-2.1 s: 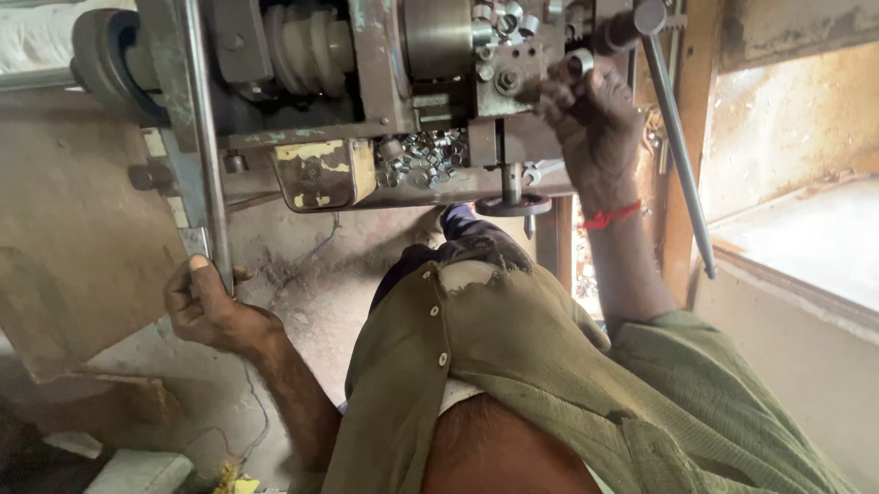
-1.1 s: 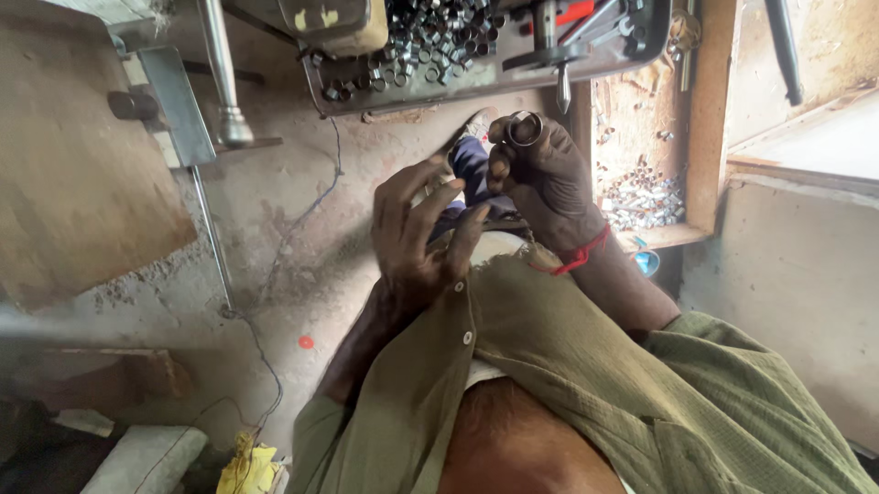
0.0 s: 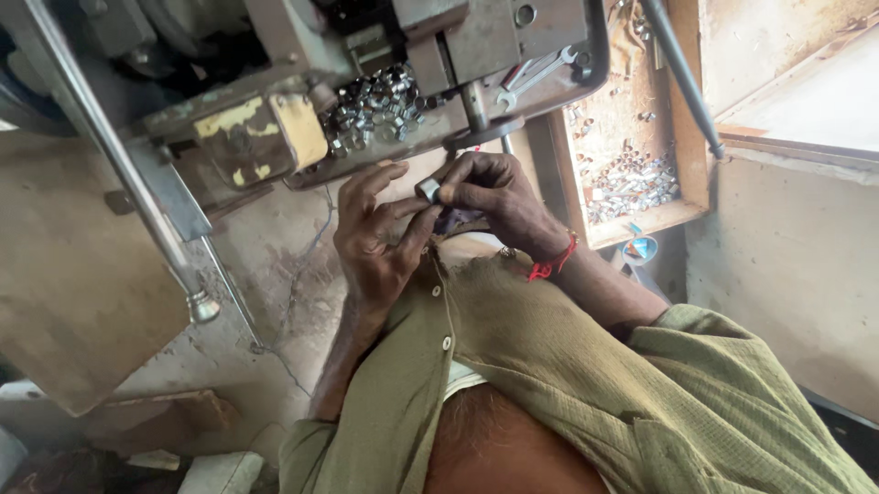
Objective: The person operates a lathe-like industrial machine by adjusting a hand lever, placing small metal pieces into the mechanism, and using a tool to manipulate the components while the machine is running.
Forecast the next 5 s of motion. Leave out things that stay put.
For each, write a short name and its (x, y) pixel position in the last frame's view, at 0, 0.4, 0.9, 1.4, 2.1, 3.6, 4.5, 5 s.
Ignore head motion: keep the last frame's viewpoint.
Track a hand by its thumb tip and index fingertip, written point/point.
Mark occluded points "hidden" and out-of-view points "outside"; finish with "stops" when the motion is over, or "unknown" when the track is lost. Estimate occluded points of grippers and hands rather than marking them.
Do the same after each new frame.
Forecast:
small metal ring: (429, 189) (400, 117) (402, 91) (393, 76) (399, 66) (439, 103) (447, 114) (448, 113)
orange-handled tool: (518, 73) hidden hidden hidden (567, 50) (504, 99) (490, 112) (495, 114)
left hand: (434, 213)/(425, 203) (388, 141)/(399, 120) (380, 103)/(404, 99) (368, 81)/(394, 93) (388, 86)/(375, 40) (438, 122)/(430, 86) (438, 129)/(444, 105) (451, 129)/(443, 93)
right hand: (449, 190)/(447, 192) (548, 109)/(541, 125) (503, 57)/(518, 58) (496, 12)/outside (550, 61)/(567, 42) (505, 123)/(497, 77) (496, 137)/(490, 104) (489, 136)/(488, 97)

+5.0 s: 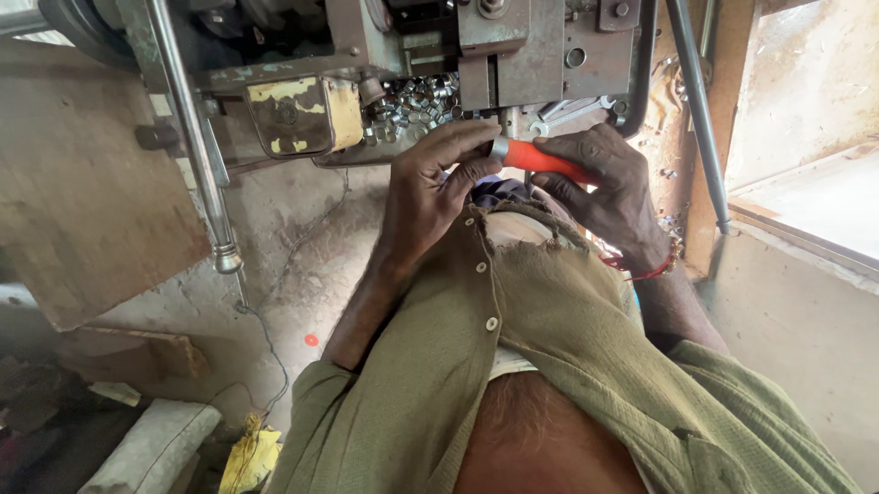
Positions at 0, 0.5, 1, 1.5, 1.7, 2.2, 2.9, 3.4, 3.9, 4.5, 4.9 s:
small metal ring: (499, 150) (476, 131) (483, 150) (492, 158) (491, 164) (492, 168) (496, 164) (496, 169) (494, 183) (502, 190) (505, 196)
orange-handled tool: (544, 161) (532, 164) (540, 164) (541, 170) (541, 175) (542, 176) (546, 175) (545, 177) (539, 188) (544, 195) (541, 201)
left hand: (498, 166)/(499, 129) (483, 151)/(483, 114) (500, 172)/(492, 122) (502, 182)/(500, 147) (504, 183)/(504, 152) (503, 188)/(502, 160) (502, 188)/(506, 135) (502, 187)/(503, 154) (499, 196)/(506, 168) (509, 209)/(508, 180) (509, 210)/(512, 186)
right hand: (534, 182)/(543, 143) (526, 185)/(535, 148) (534, 187)/(545, 151) (534, 192)/(544, 158) (532, 197)/(542, 160) (537, 195)/(540, 160) (539, 199)/(538, 158) (541, 192)/(536, 158) (537, 199)/(529, 172) (549, 206)/(542, 185) (555, 209)/(545, 190)

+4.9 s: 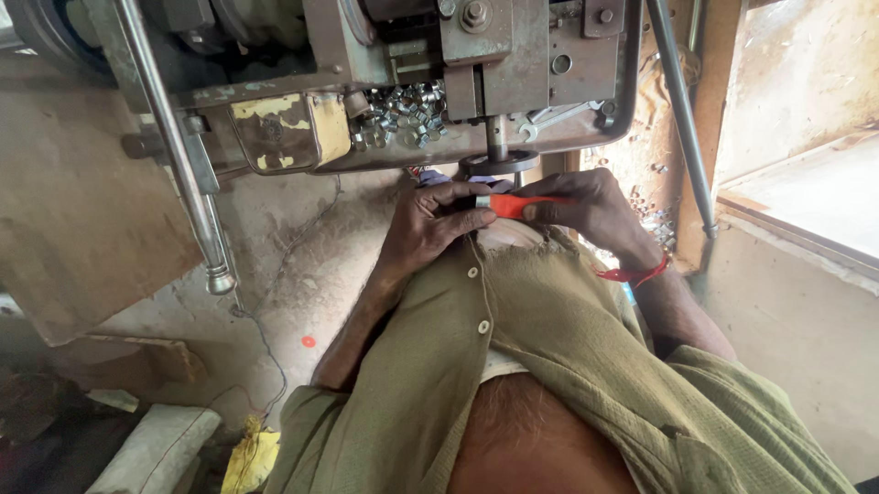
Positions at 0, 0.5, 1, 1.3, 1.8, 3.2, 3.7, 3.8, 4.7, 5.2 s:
small metal ring: (483, 203) (430, 172) hidden hidden hidden hidden hidden hidden hidden hidden
orange-handled tool: (522, 206) (577, 156) (576, 137) (581, 106) stops
long chrome lever with knob: (173, 143) (173, 143) (173, 143) (173, 143) (173, 143) (115, 114) (119, 109) (117, 107) (132, 90) (136, 97)
small metal ring: (560, 65) (560, 65) (560, 65) (560, 65) (569, 45) hidden hidden hidden hidden hidden
left hand: (488, 217)/(490, 192) (435, 186)/(432, 163) (435, 123)/(422, 99) (398, 155)/(372, 138) (143, 281)/(152, 258) (238, 173)/(233, 181) (243, 172)/(236, 183) (241, 171)/(234, 182) (248, 184)/(231, 182) (253, 188)/(238, 189)
right hand: (535, 213)/(525, 195) (593, 169)/(590, 159) (573, 138)/(576, 130) (598, 114)/(613, 93) (582, 50)/(576, 13) outside outside outside outside outside

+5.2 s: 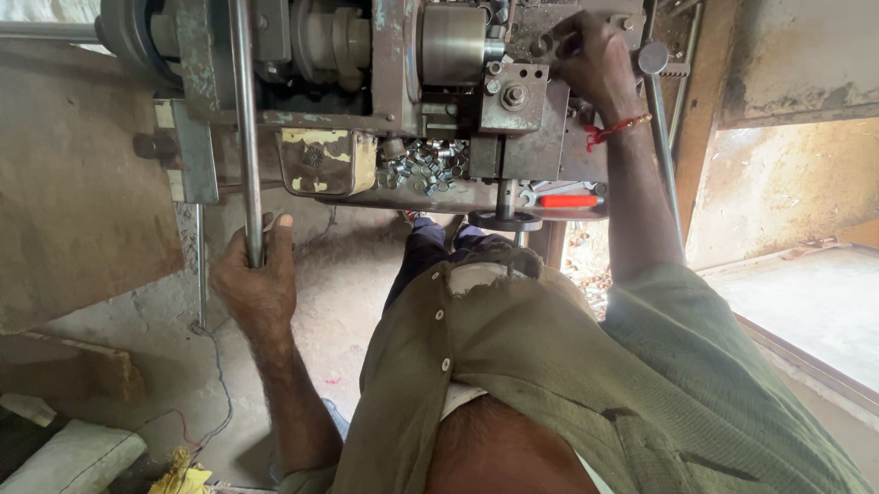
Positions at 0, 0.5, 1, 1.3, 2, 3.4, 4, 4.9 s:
long chrome lever with knob: (247, 134) (250, 141) (250, 141) (250, 143) (249, 145) (252, 147) (252, 160) (215, 81)
left hand: (285, 224)/(268, 223) (289, 225)/(271, 223) (288, 224)/(270, 222) (288, 224)/(271, 224) (286, 224)/(272, 224) (285, 221)/(275, 230) (273, 216)/(261, 220) (275, 231)/(199, 163)
right hand: (558, 57)/(562, 31) (514, 25)/(514, 11) (519, 53)/(520, 31) (516, 35)/(524, 19) (509, 34)/(499, 18) (545, 25)/(532, 20) (618, 108)/(621, 95) (611, 154)/(625, 174)

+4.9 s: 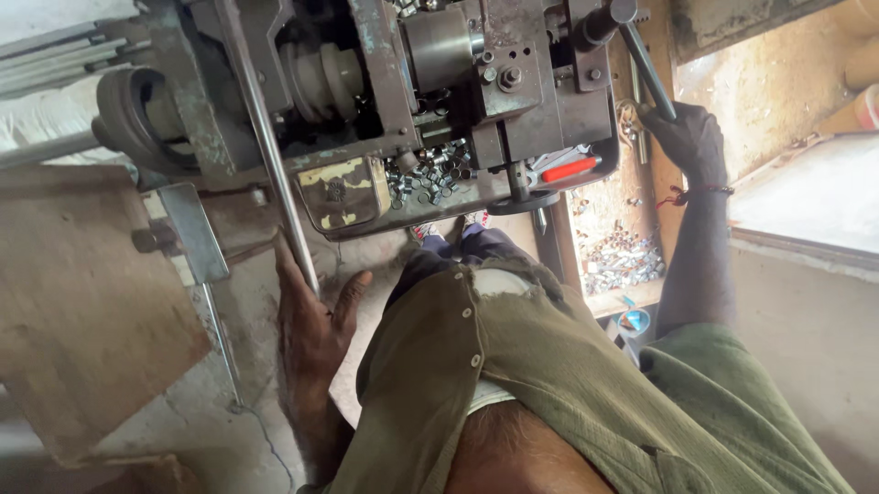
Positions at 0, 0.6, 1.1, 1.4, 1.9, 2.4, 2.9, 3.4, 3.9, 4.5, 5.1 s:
long chrome lever with knob: (268, 148) (263, 172) hidden hidden hidden hidden hidden (412, 64) (412, 64) (412, 64) (288, 154)
left hand: (364, 275)/(275, 230) (362, 271)/(269, 216) (385, 272)/(358, 234) (650, 199)/(674, 159) outside outside (679, 235)/(679, 215) (584, 255)/(587, 253) (429, 282)/(422, 280) (363, 245)/(364, 220) (261, 285)/(233, 294)
right hand: (640, 109)/(655, 124) (622, 120)/(628, 117) (579, 140)/(597, 147) (585, 143)/(592, 140) (595, 143)/(597, 135) (599, 122)/(605, 119) (600, 132)/(606, 140) (635, 177)/(652, 181) (668, 137)/(685, 157) (691, 105)/(703, 121) (633, 141)/(641, 116)

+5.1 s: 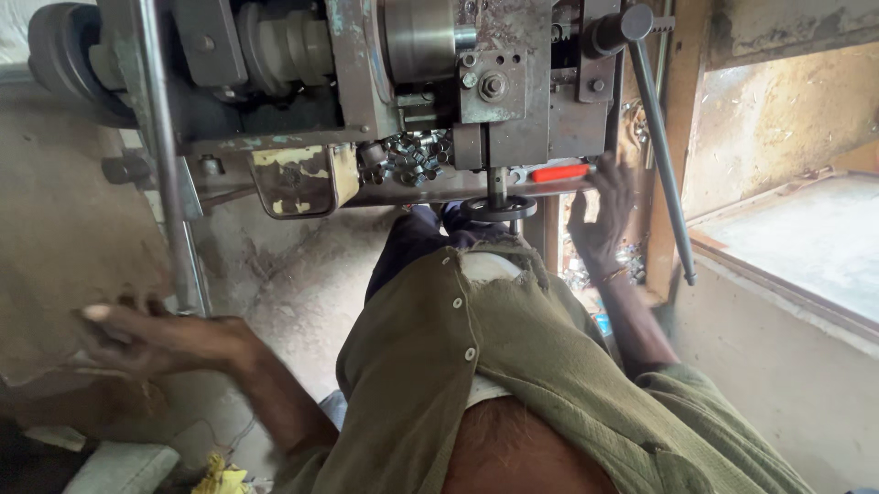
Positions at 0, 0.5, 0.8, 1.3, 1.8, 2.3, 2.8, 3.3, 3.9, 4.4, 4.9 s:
long chrome lever with knob: (165, 158) (135, 166) (132, 139) (125, 118) (133, 135) (129, 136) (125, 136) (122, 134) (119, 134) (117, 133) (114, 124)
left hand: (104, 312)/(83, 310) (56, 354)/(26, 343) (19, 336)/(2, 321) (4, 331)/outside (2, 331)/outside (2, 325)/outside (0, 330)/outside (4, 317)/outside (1, 326)/outside (8, 317)/outside outside
right hand: (583, 190)/(593, 167) (505, 229)/(505, 218) (492, 210)/(494, 205) (456, 213)/(461, 213) (522, 222)/(518, 213) (529, 222)/(522, 218) (513, 224)/(497, 240) (564, 204)/(526, 234) (574, 203)/(542, 238) (576, 198)/(537, 232) (466, 220)/(468, 220)

